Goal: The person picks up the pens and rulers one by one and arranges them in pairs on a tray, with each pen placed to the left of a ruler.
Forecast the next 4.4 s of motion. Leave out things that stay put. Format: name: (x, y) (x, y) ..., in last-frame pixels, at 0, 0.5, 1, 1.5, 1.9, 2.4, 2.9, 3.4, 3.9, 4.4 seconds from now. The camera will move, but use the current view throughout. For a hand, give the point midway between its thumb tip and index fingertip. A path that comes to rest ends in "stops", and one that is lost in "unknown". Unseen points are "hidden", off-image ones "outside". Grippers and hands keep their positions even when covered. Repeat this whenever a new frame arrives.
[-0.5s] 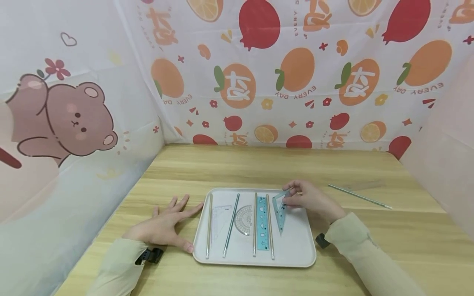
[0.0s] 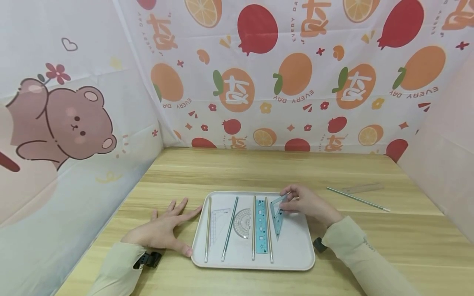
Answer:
right hand: (268, 202) (267, 204) (267, 204) (269, 203) (270, 204) (271, 204) (271, 203) (272, 203) (276, 200) (286, 196)

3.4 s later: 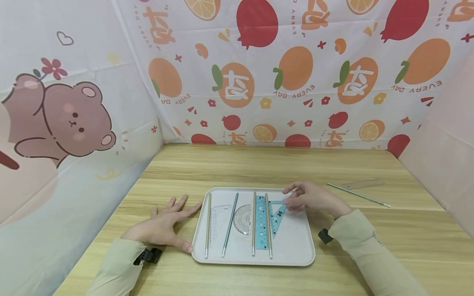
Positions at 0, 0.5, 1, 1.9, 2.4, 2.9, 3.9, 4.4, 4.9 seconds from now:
right hand: (272, 200) (276, 197) (286, 192) (306, 190) (314, 190) (324, 188) (337, 188) stops

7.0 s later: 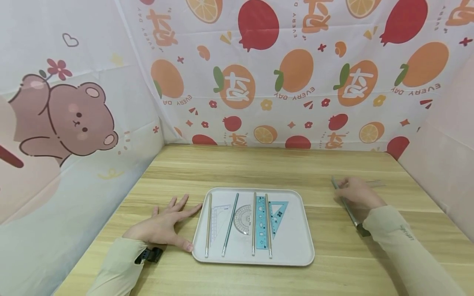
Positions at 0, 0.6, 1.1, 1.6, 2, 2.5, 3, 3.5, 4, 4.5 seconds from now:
green pencil: (346, 204) (336, 195) (327, 196) (320, 199) (315, 204) (307, 209) (302, 215) (296, 222) (292, 228) (291, 228)
right hand: (326, 191) (321, 183) (312, 181) (305, 182) (299, 185) (291, 191) (285, 197) (279, 204) (274, 208) (273, 210)

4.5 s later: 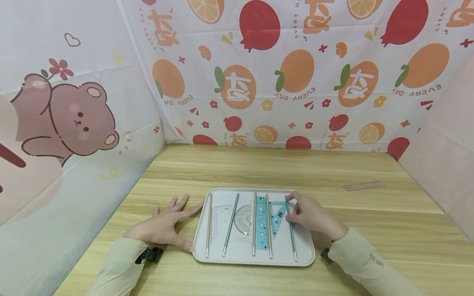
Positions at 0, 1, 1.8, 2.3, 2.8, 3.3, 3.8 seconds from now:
right hand: (274, 210) (277, 206) (294, 191) (305, 184) (316, 181) (330, 179) (340, 180)

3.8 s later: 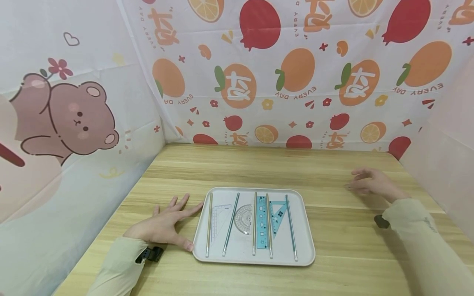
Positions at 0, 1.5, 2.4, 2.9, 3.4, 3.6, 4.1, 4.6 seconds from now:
clear straight ruler: hidden (360, 185) (339, 185) (340, 186) (339, 187) (339, 187) (337, 189) (333, 190)
right hand: (340, 179) (342, 185) (321, 184) (330, 187) (328, 189) (327, 189) (324, 189) (320, 187)

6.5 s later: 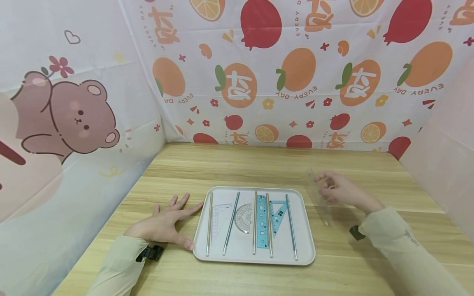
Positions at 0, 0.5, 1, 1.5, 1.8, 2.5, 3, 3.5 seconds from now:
clear straight ruler: (318, 197) (317, 200) (315, 204) (311, 207) (308, 209) (307, 208) (302, 217) (299, 220)
right hand: (305, 187) (303, 190) (301, 192) (298, 194) (295, 194) (293, 193) (287, 204) (285, 207)

